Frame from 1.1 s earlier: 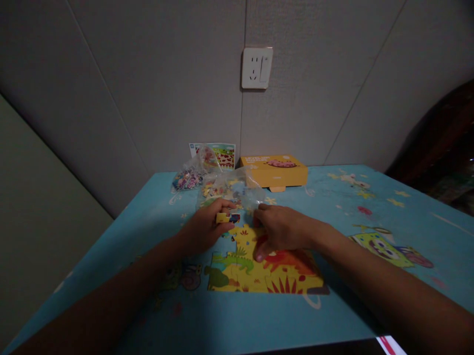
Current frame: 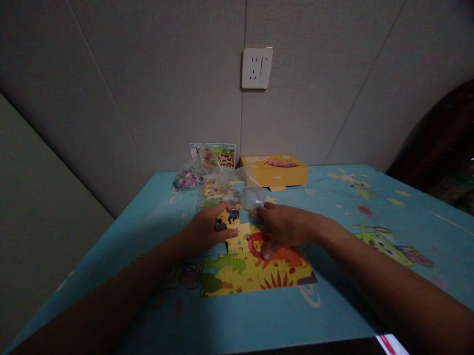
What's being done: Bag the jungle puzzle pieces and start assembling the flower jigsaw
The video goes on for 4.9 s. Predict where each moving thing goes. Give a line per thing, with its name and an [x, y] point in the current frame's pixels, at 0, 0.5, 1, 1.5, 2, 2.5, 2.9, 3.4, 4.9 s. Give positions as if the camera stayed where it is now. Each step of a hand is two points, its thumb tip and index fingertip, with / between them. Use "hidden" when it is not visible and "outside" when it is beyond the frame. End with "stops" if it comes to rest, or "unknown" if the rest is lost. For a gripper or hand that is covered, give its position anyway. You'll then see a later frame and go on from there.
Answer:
yellow jungle puzzle pieces: [253, 260] [246, 256] [239, 252] [241, 256] [236, 251] [236, 251] [237, 252] [239, 257] [237, 262]
left hand: [236, 233]/[236, 216] [231, 227]/[232, 207] [226, 208]/[220, 196] [237, 221]/[234, 219] [235, 227]/[232, 214] [232, 225]/[229, 197] [231, 221]/[226, 191] [229, 219]/[223, 184] [227, 215]/[227, 199]
right hand: [261, 259]/[259, 226] [254, 253]/[256, 224] [248, 249]/[247, 220] [242, 251]/[242, 216] [263, 253]/[257, 224] [261, 256]/[252, 223] [251, 247]/[248, 217] [251, 244]/[252, 214] [239, 226]/[238, 210]

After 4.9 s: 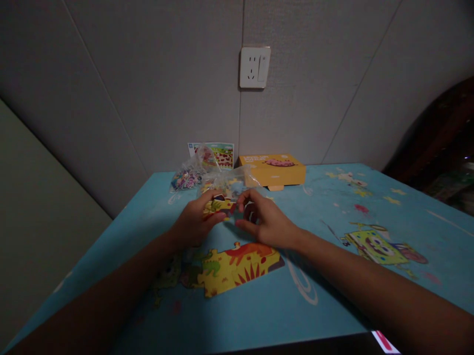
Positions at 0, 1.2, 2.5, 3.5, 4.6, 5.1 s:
yellow jungle puzzle pieces: [236, 260] [219, 212] [224, 216] [230, 226] [231, 220] [229, 224]
left hand: [225, 214]/[225, 198] [222, 209]/[217, 207] [225, 221]/[224, 215] [234, 234]/[229, 219] [225, 224]/[230, 211] [224, 231]/[233, 207]
right hand: [237, 225]/[237, 209] [228, 228]/[232, 208] [249, 271]/[250, 237] [238, 225]/[235, 215] [242, 233]/[251, 223] [242, 237]/[236, 212]

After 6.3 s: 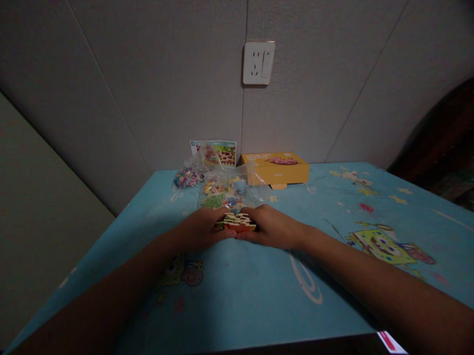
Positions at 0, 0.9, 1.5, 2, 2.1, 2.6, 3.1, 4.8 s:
yellow jungle puzzle pieces: [237, 222] [237, 221] [233, 222] [232, 221] [232, 223] [234, 221] [232, 222] [244, 206]
clear bag with large jungle pieces: [229, 189] [229, 189] [229, 189] [229, 189] [229, 189] [229, 189] [229, 189] [253, 214]
left hand: [234, 232]/[233, 223] [233, 229]/[228, 225] [233, 240]/[229, 222] [230, 237]/[224, 225] [231, 239]/[226, 228] [231, 230]/[224, 212] [231, 226]/[234, 214] [237, 238]/[242, 248]
right hand: [238, 237]/[239, 225] [234, 238]/[239, 226] [237, 237]/[236, 223] [238, 235]/[239, 223] [237, 238]/[239, 224] [239, 236]/[238, 221] [241, 224]/[238, 212] [251, 203]/[253, 209]

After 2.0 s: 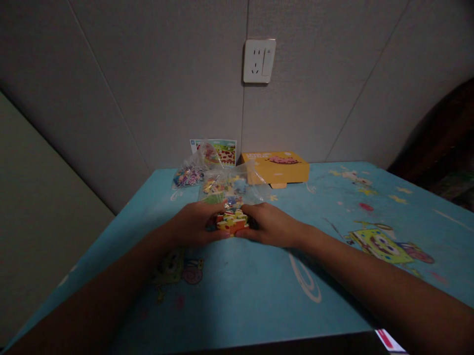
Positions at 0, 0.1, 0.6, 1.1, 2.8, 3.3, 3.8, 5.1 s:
yellow jungle puzzle pieces: [232, 220] [232, 222] [233, 219] [232, 221] [244, 205] [231, 204] [223, 205] hidden
clear bag with large jungle pieces: [229, 187] [229, 187] [229, 187] [229, 187] [253, 212] [249, 214] [248, 213] [236, 206]
left hand: [230, 236]/[223, 223] [231, 237]/[225, 227] [231, 228]/[224, 211] [231, 224]/[234, 213] [237, 236]/[242, 247] [219, 201]/[217, 186] [226, 212]/[228, 198] [211, 193]/[205, 200]
right hand: [237, 234]/[239, 221] [237, 236]/[238, 223] [239, 235]/[238, 219] [241, 222]/[238, 211] [251, 201]/[253, 208] [247, 204]/[240, 197] [265, 183]/[260, 186] [254, 198]/[256, 200]

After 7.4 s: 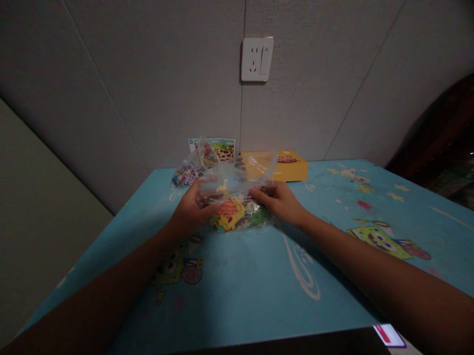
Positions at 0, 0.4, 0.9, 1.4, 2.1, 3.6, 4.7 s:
clear bag with large jungle pieces: [237, 199] [238, 199] [237, 203] [234, 210] [233, 215] [322, 147] [335, 86]
clear bag of small multicolored pieces: [192, 169] [192, 169] [192, 169] [192, 169] [192, 169] [192, 169] [192, 147]
left hand: [225, 205]/[217, 184] [223, 203]/[215, 189] [213, 191]/[204, 166] [214, 197]/[218, 194] [216, 198]/[218, 204] [198, 194]/[181, 207] [190, 189]/[159, 156]
right hand: [249, 193]/[250, 202] [254, 188]/[253, 185] [259, 185]/[265, 170] [261, 192]/[252, 191] [245, 205]/[244, 203] [320, 134]/[342, 126] [203, 123]/[218, 121]

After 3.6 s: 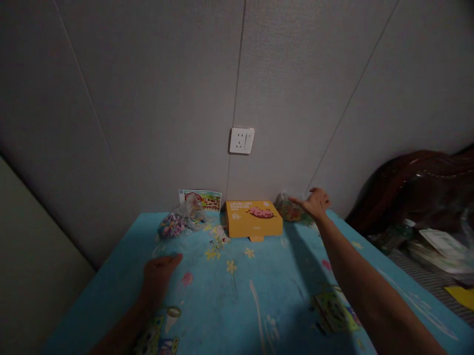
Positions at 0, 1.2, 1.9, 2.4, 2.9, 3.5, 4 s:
clear bag of small multicolored pieces: [180, 219] [184, 217] [207, 324] [234, 266] [308, 222] stops
puzzle reference picture cards: [202, 200] [202, 200] [202, 200] [202, 200] [202, 200] [200, 227] [201, 232]
left hand: [183, 259]/[165, 274] [176, 250]/[151, 220] unknown
right hand: [292, 196]/[309, 191] [195, 193]/[209, 185] [210, 294]/[197, 271] [245, 245]/[240, 252] [311, 213]/[327, 206] [223, 257]/[215, 250] [222, 255]/[221, 240]

